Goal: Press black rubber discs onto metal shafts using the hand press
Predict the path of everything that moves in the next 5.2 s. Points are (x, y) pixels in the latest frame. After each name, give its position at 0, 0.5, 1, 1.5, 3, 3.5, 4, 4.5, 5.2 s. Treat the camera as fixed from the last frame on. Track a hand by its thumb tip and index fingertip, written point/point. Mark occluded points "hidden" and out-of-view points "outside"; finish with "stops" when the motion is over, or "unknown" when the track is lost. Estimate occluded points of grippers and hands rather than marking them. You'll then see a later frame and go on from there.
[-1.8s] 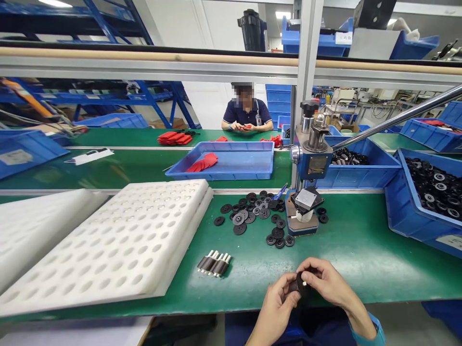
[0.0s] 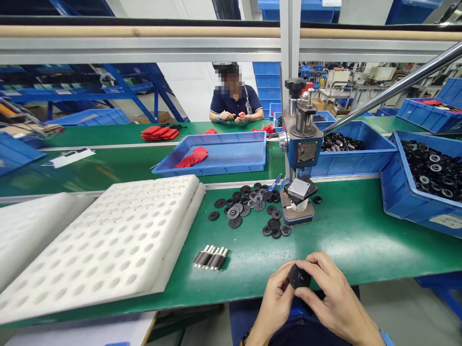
large black rubber disc: (296, 277) (300, 274) (296, 277) (297, 278) (293, 289) (294, 288) (302, 282) stops
small black rubber disc: (303, 278) (314, 264) (300, 277) (302, 277) (298, 289) (299, 287) (310, 279) stops
left hand: (301, 279)/(307, 268) (302, 278)/(305, 269) (300, 281)/(306, 265) (300, 282)/(307, 270) (293, 291)/(301, 285) (293, 290)/(300, 286) (295, 290)/(297, 282) (294, 289)/(299, 283) (294, 293)/(298, 281)
right hand: (304, 286)/(294, 269) (314, 269)/(307, 262) (306, 290)/(297, 283) (307, 291)/(298, 268) (300, 303)/(295, 285) (302, 301)/(299, 285) (313, 287)/(305, 268) (311, 289)/(301, 268) (313, 294)/(304, 269)

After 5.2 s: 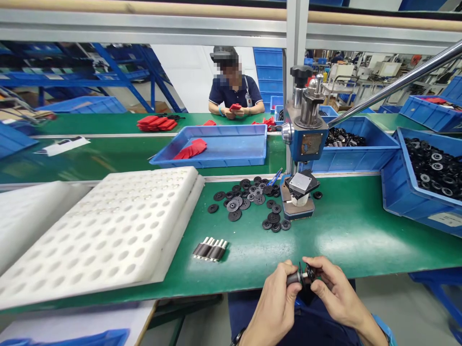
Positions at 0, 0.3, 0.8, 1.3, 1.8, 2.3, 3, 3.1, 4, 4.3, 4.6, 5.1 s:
metal shaft with dark sleeve: (294, 278) (289, 277) hidden hidden hidden hidden (306, 291) (307, 291) (287, 231) (290, 178) (297, 171) (296, 173)
large black rubber disc: (300, 275) (296, 280) (293, 286) (293, 284) (292, 282) (291, 281) (315, 287) (316, 287) (297, 231) hidden hidden hidden
small black rubber disc: (311, 274) (303, 280) (299, 287) (298, 284) (298, 282) (297, 282) (321, 285) (322, 285) (303, 231) hidden hidden hidden
press lever with red knob: (399, 84) (399, 84) (399, 84) (399, 84) (399, 84) (399, 84) (399, 84) (399, 84) (399, 84) (399, 84) (399, 84) (407, 114)
left hand: (293, 286)/(297, 274) (294, 282)/(300, 277) (300, 292)/(305, 281) (299, 286)/(305, 280) (297, 286)/(303, 278) (295, 285)/(302, 277) (307, 296)/(311, 291) (308, 297)/(313, 290) (294, 232)/(289, 227) (301, 176)/(299, 175) (308, 173)/(305, 170) (307, 175)/(305, 172)
right hand: (312, 286)/(303, 262) (305, 294)/(297, 268) (298, 300)/(291, 273) (297, 298)/(292, 272) (297, 298)/(291, 269) (296, 300)/(293, 266) (328, 258)/(291, 258) (326, 259)/(290, 261) (334, 232)/(315, 229) (317, 241)/(311, 237) (345, 203)/(345, 191) unknown

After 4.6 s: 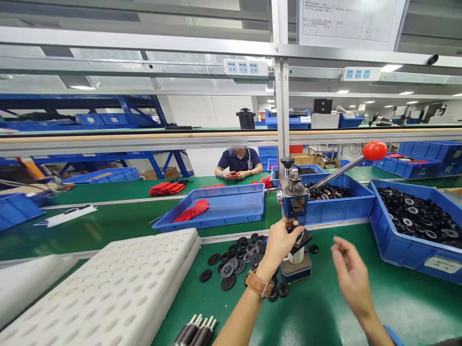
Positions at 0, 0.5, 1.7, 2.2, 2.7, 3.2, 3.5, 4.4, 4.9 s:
press lever with red knob: (346, 168) (347, 186) hidden (346, 223) (341, 226) (337, 228) (337, 228) (336, 231) (337, 234)
right hand: (334, 252)/(334, 241) (371, 154)/(369, 172) unknown

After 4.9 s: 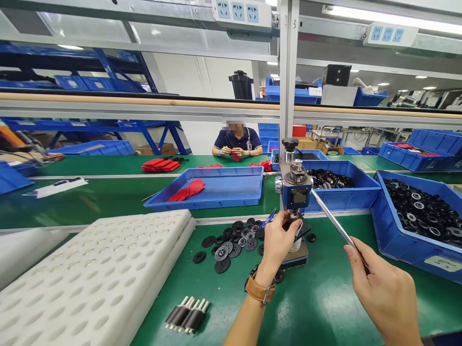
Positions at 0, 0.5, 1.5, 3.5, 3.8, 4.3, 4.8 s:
metal shaft with dark sleeve: (289, 223) (291, 223) (290, 222) (282, 330) (283, 333) hidden hidden
large black rubber disc: hidden hidden hidden (281, 325) (283, 328) (301, 312) hidden
small black rubber disc: hidden hidden hidden (282, 330) (283, 333) (306, 313) hidden
press lever with red knob: (340, 229) (340, 230) (335, 228) (369, 154) stops
left hand: (298, 219)/(296, 217) (299, 220)/(297, 217) (299, 219)/(297, 217) (282, 308)/(282, 319) (284, 308)/(285, 319) (290, 305)/(298, 305) (252, 310)/(261, 304)
right hand: (349, 250)/(350, 241) (349, 249)/(349, 242) (348, 249)/(348, 241) outside/(291, 313) outside/(304, 310) (296, 319)/(296, 294) (352, 176)/(349, 173)

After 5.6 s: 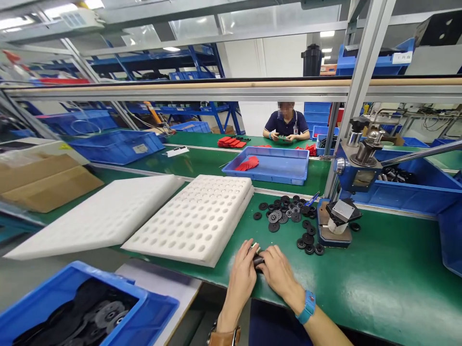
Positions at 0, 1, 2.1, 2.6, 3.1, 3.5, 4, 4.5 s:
metal shaft with dark sleeve: (258, 259) (290, 267) (299, 267) (302, 275) (302, 276) (309, 279) hidden hidden
large black rubber disc: (308, 238) (308, 238) (309, 253) (311, 265) (310, 271) (316, 276) (315, 284) (315, 286)
small black rubber disc: (319, 250) (319, 250) (319, 250) (319, 250) (323, 259) (324, 278) (322, 286) (323, 288)
left hand: (250, 259)/(260, 245) (293, 267)/(294, 258) (305, 267)/(305, 261) (309, 275)/(309, 269) (312, 277)/(311, 270) (318, 283)/(319, 273) (316, 290)/(317, 280) (316, 289)/(316, 280)
right hand: (262, 263)/(258, 261) (305, 249)/(300, 253) (327, 257)/(310, 255) (329, 281)/(315, 281) (321, 262)/(320, 261) (322, 284)/(322, 264) (318, 292)/(318, 274) (318, 295)/(320, 276)

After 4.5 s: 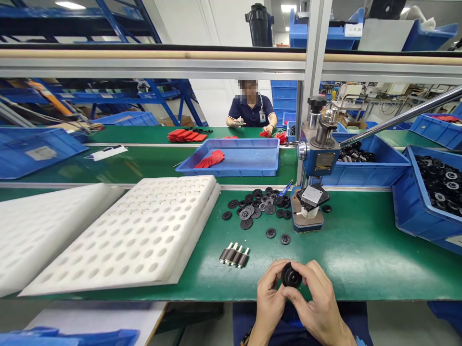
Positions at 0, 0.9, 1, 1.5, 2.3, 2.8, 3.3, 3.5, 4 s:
metal shaft with dark sleeve: hidden (293, 271) (293, 271) hidden hidden (314, 285) (314, 289) (312, 281) (305, 190)
large black rubber disc: (289, 275) (297, 269) (297, 269) (295, 268) (303, 272) (320, 287) (319, 289) (321, 281) (312, 195)
small black rubber disc: (294, 277) (304, 268) (304, 268) (302, 269) (309, 273) (326, 286) (325, 289) (331, 279) (317, 198)
left hand: (291, 277)/(291, 269) (285, 275)/(299, 264) (285, 274)/(299, 263) (295, 273)/(302, 263) (304, 278)/(308, 271) (310, 290)/(320, 278) (309, 292)/(322, 279) (315, 286)/(321, 276) (311, 189)/(311, 187)
right hand: (290, 285)/(290, 266) (300, 274)/(300, 266) (299, 273)/(300, 267) (296, 275)/(299, 268) (315, 278)/(307, 254) (328, 260)/(295, 265) (323, 262)/(297, 266) (349, 248)/(308, 241) (382, 202)/(377, 187)

